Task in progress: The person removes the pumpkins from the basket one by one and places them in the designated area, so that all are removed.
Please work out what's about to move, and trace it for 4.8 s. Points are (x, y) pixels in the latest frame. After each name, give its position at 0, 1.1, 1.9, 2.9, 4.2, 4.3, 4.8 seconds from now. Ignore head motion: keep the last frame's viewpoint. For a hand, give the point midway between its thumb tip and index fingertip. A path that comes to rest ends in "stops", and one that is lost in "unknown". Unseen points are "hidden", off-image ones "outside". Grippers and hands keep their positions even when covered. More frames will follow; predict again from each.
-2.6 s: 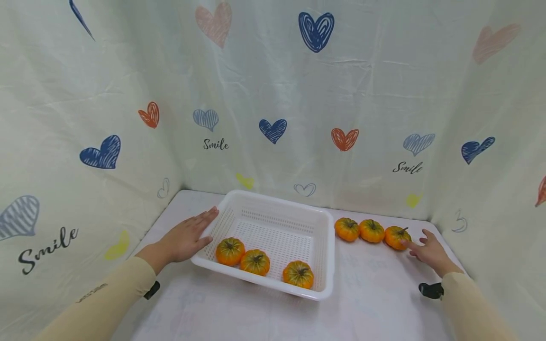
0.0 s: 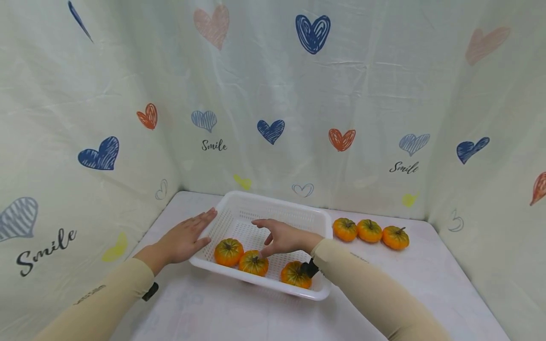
small orange pumpkin: (253, 264) (257, 254) (258, 252) (258, 253) (260, 240) (261, 239) (265, 231)
right hand: (250, 241) (256, 239) (256, 247) (254, 253) (257, 243) (258, 241) (259, 233)

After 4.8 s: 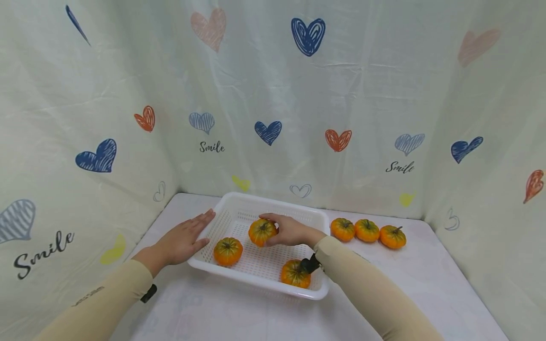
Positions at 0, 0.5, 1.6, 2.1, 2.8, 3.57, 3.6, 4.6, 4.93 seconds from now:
small orange pumpkin: (263, 232) (267, 224) (307, 208) (328, 215) (350, 232) (351, 249) (351, 249) (347, 250) (347, 250)
right hand: (257, 233) (262, 225) (305, 209) (327, 215) (349, 232) (351, 249) stops

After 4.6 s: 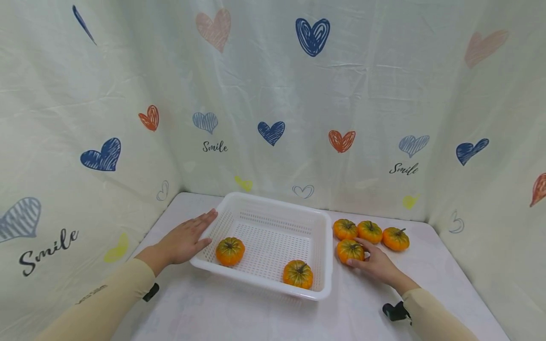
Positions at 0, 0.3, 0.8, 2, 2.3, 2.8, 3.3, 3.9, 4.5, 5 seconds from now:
right hand: (350, 253) (350, 253) (351, 253) (341, 212) (315, 210) (283, 220) (278, 240) (277, 247) (275, 264) (276, 277)

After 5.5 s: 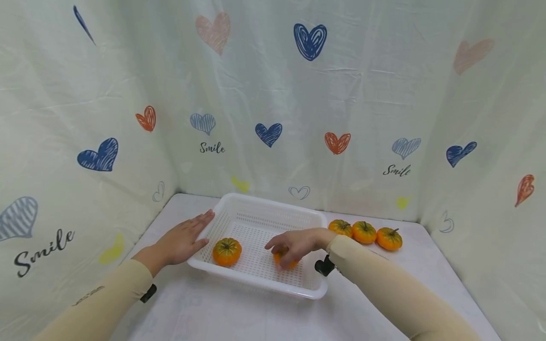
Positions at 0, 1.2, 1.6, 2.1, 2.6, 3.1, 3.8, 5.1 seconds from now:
small orange pumpkin: (286, 257) (282, 246) (279, 247) (275, 249) (275, 250) (273, 243) (270, 225) (301, 214)
right hand: (270, 262) (272, 234) (270, 243) (268, 250) (267, 253) (264, 246) (262, 227) (293, 213)

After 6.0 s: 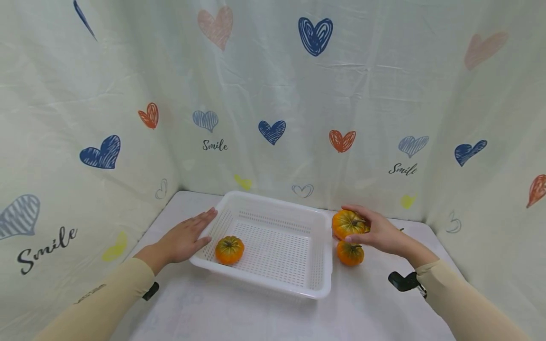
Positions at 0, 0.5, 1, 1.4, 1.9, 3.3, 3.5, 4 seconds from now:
small orange pumpkin: (349, 225) (367, 236) (377, 245) (381, 249) (380, 256) (377, 255) stops
right hand: (342, 225) (362, 235) (372, 244) (377, 250) (375, 255) stops

